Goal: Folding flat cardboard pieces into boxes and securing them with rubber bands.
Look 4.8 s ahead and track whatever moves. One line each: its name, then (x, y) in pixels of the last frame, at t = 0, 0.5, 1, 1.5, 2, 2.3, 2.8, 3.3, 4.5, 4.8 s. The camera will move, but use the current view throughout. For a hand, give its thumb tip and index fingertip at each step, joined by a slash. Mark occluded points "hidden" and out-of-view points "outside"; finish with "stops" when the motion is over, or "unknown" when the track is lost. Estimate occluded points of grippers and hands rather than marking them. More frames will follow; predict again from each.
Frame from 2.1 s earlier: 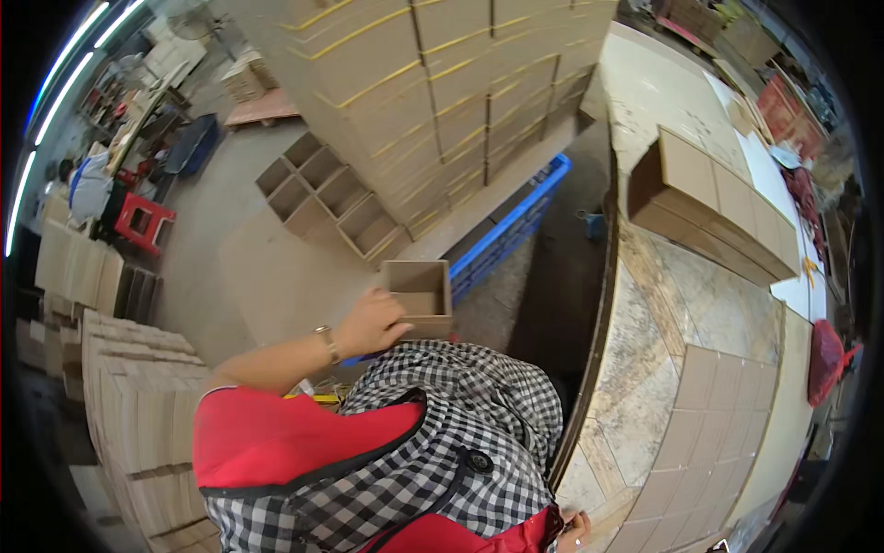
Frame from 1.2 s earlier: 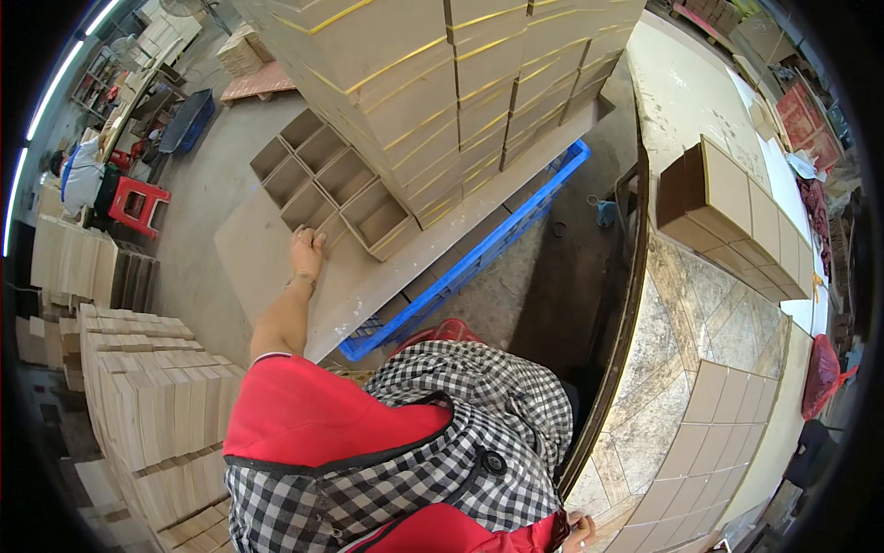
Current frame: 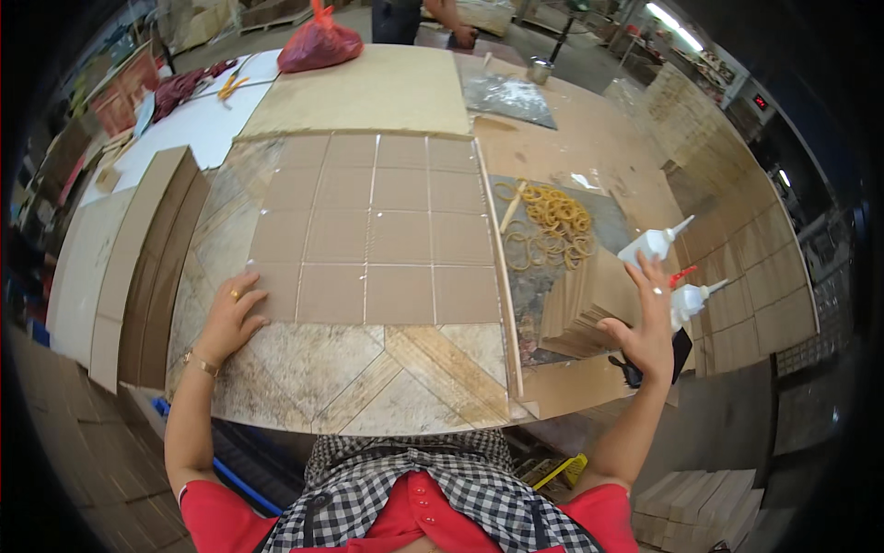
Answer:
four-panel cardboard box body: (373, 294) (367, 289) (378, 291) (366, 293) (368, 300) (362, 298) (357, 301) (368, 298) (330, 374) (353, 386)
pink and dark gray cloth: (630, 369) (630, 369) (630, 369) (630, 369) (654, 378) (471, 278) (413, 237) (564, 318) (635, 360) (635, 360)
black smartphone: (680, 353) (680, 353) (680, 353) (668, 328) (676, 347) (679, 358) stops
left hand: (263, 324)/(262, 295) (253, 316)/(241, 319) (232, 311)/(246, 306) (247, 306)/(265, 307) (246, 321)/(265, 321) (249, 319)/(269, 320) (249, 323)/(264, 326) (248, 320)/(262, 324) (223, 412)/(231, 410) (245, 423)/(252, 417)
right hand: (605, 318)/(631, 266) (599, 333)/(619, 261) (665, 307)/(678, 308) (654, 340)/(676, 339) (693, 371)/(700, 374) (457, 238)/(457, 217) (393, 224)/(391, 221) (609, 302)/(611, 274) (595, 340)/(616, 257) (603, 334)/(623, 253)

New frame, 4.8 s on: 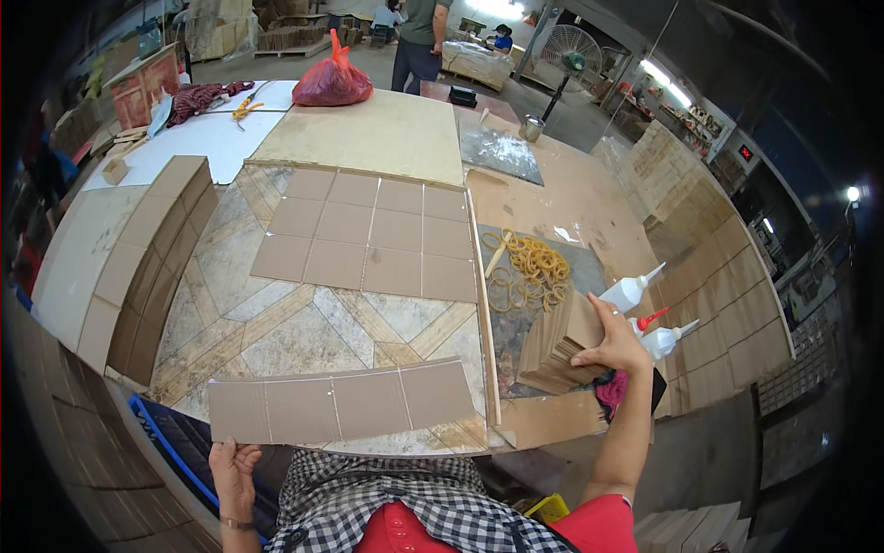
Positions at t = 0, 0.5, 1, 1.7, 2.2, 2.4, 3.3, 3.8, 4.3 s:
four-panel cardboard box body: (337, 408) (345, 411) (314, 415) (327, 415) (329, 429) (332, 412) (315, 423) (320, 422) (383, 407)
small square cardboard piece: (584, 325) (425, 386) (260, 390) (268, 382) (289, 402) (279, 378) (253, 396) (261, 387) (261, 389)
left hand: (226, 434)/(233, 430) (233, 431)/(244, 429) (239, 429)/(248, 423) (240, 431)/(249, 425) (239, 431)/(248, 426) (240, 432)/(248, 427) (244, 433)/(247, 424) (282, 433)/(256, 396) (286, 439)/(262, 402)
right hand: (575, 367)/(594, 295) (458, 353)/(445, 344) (309, 390)/(300, 385) (341, 384)/(328, 376) (344, 413)/(329, 403) (349, 384)/(330, 374) (311, 404)/(303, 401) (300, 377)/(304, 369) (287, 382)/(284, 368)

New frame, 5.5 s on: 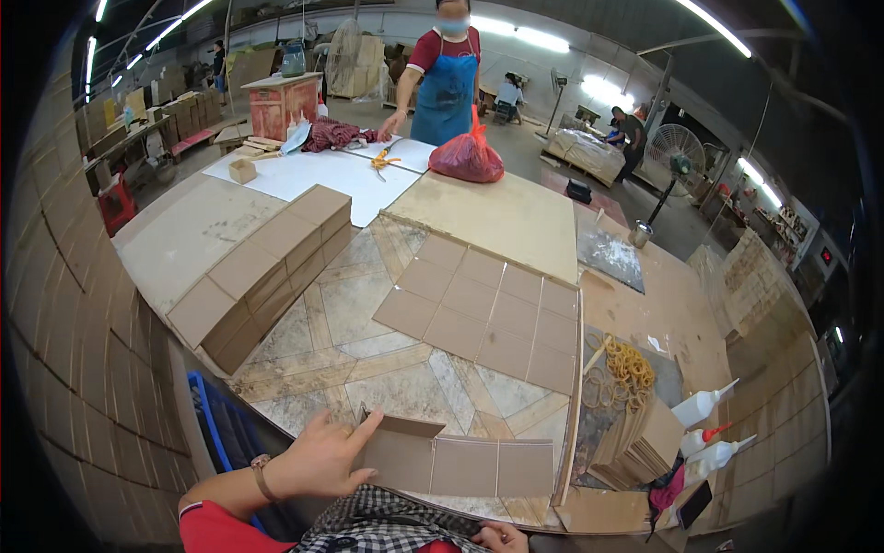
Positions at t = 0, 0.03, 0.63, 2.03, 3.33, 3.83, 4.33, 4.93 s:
four-panel cardboard box body: (434, 465) (432, 465) (423, 461) (432, 458) (443, 455) (443, 453) (443, 452) (460, 453)
left hand: (368, 475)/(374, 412) (368, 475)/(374, 413) (367, 469)/(374, 410) (359, 469)/(376, 409) (358, 467)/(379, 405) (355, 467)/(378, 405) (352, 468)/(377, 404) (363, 466)/(381, 402)
right hand: (481, 522)/(476, 523) (484, 524)/(478, 524) (475, 481)/(484, 452) (487, 300)/(490, 270) (525, 510)/(529, 505) (537, 511)/(535, 487) (529, 505)/(530, 491) (537, 478)/(551, 459)

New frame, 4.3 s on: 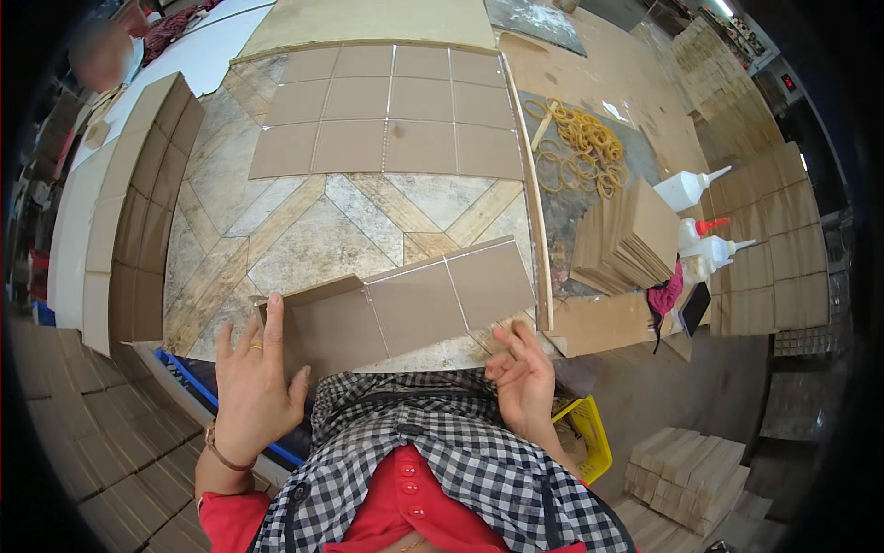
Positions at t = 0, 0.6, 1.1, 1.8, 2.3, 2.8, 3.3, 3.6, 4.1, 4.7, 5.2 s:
four-panel cardboard box body: (384, 312) (405, 309) (445, 292) (420, 295) (452, 288) (442, 292) (413, 296) (411, 300) (398, 298) (394, 301) (403, 304)
small square cardboard piece: (320, 290) (322, 287) (400, 261) (399, 260) (396, 259) (395, 258) hidden hidden hidden hidden hidden
yellow rubber band: hidden hidden hidden hidden hidden hidden hidden hidden hidden (566, 136) (560, 111)
left hand: (295, 376)/(272, 293) (302, 369)/(274, 287) (373, 340)/(356, 254) (380, 338)/(354, 253) (384, 340)/(356, 254) (391, 344)/(358, 254) (370, 381)/(331, 276) (365, 375)/(359, 291) (352, 370)/(350, 294) (337, 349)/(320, 279) (323, 288)/(311, 253)
right hand: (517, 342)/(514, 318) (516, 311)/(527, 278) (473, 333)/(503, 301) (448, 331)/(457, 288) (474, 306)/(472, 276) (453, 308)/(465, 270) (424, 341)/(411, 274) (415, 364)/(412, 277) (571, 196)/(569, 189) (559, 153)/(562, 146) (553, 109)/(555, 107)

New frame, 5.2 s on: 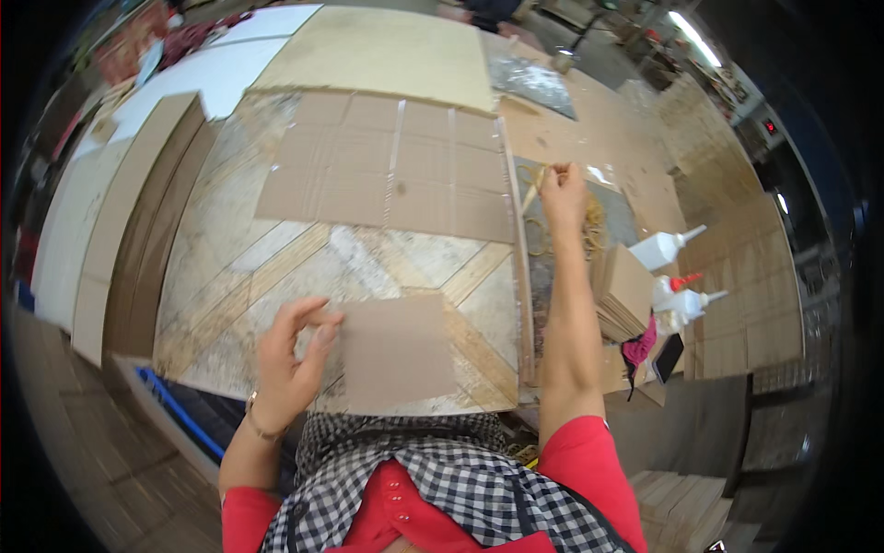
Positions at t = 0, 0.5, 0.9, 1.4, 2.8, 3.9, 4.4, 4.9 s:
four-panel cardboard box body: (396, 348) (396, 348) (396, 348) (409, 351) (453, 347) (369, 329) stops
small square cardboard piece: hidden hidden hidden (396, 309) (449, 292) (367, 320) (371, 326) (371, 326)
pink and dark gray cloth: (638, 346) (638, 346) (638, 346) (638, 346) (592, 361) (611, 369) stops
yellow rubber band: (547, 177) (348, 298) (392, 311) (405, 330) (462, 345) hidden hidden hidden
yellow rubber band: hidden hidden hidden hidden hidden hidden (552, 222) (526, 217)
left hand: (327, 332)/(318, 299) (326, 310)/(324, 304) (326, 308)/(325, 307) (354, 348)/(334, 290) (434, 354)/(404, 314) (306, 343)/(307, 322) (282, 313)/(279, 288) (335, 297)/(340, 259)
right hand: (541, 175)/(543, 173) (374, 293)/(375, 280) (462, 295)/(460, 287) (460, 309)/(442, 272) (597, 368)/(622, 340) (542, 246)/(541, 244) (552, 235)/(553, 236) (549, 204)/(554, 209)

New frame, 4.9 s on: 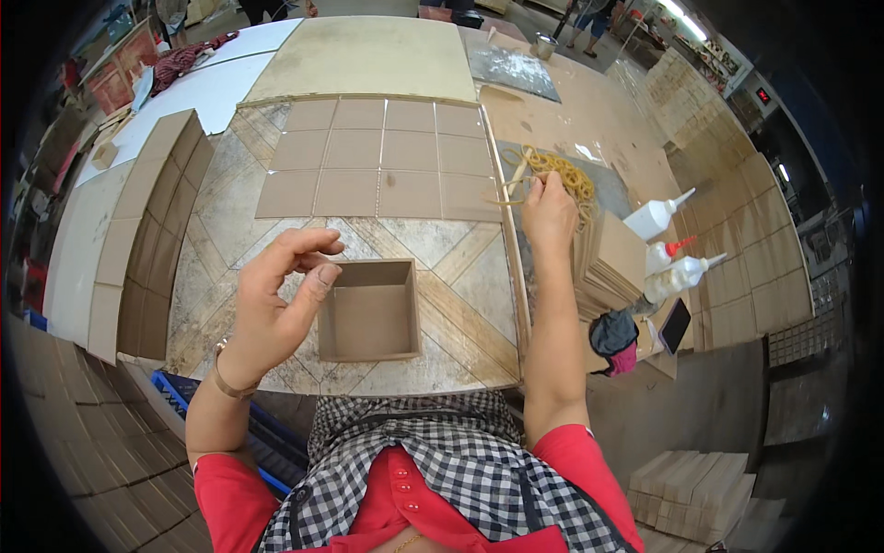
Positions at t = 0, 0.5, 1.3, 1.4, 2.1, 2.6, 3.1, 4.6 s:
four-panel cardboard box body: (369, 310) (369, 310) (369, 310) (369, 310) (369, 310) (378, 288) (372, 290) (297, 370)
small square cardboard piece: (373, 307) (373, 307) (373, 307) (373, 307) (373, 307) (378, 301) (380, 307) (316, 366)
yellow rubber band: (514, 195) (476, 206) (487, 299) (490, 294) (373, 355) (378, 331) (374, 281) hidden
yellow rubber band: hidden (473, 200) (531, 164) (544, 176) hidden hidden hidden hidden
left hand: (329, 270)/(331, 236) (410, 226)/(411, 185) (510, 202)/(522, 175) (536, 210)/(546, 175) (298, 353)/(294, 300) (322, 338)/(328, 251) (326, 284)/(334, 232) (274, 385)/(234, 338)
right hand: (534, 180)/(540, 184) (509, 183)/(509, 184) (478, 295)/(486, 285) (492, 288)/(500, 280) (446, 340)/(443, 300) (436, 321)/(434, 242) (440, 275)/(421, 242) (333, 364)/(316, 306)

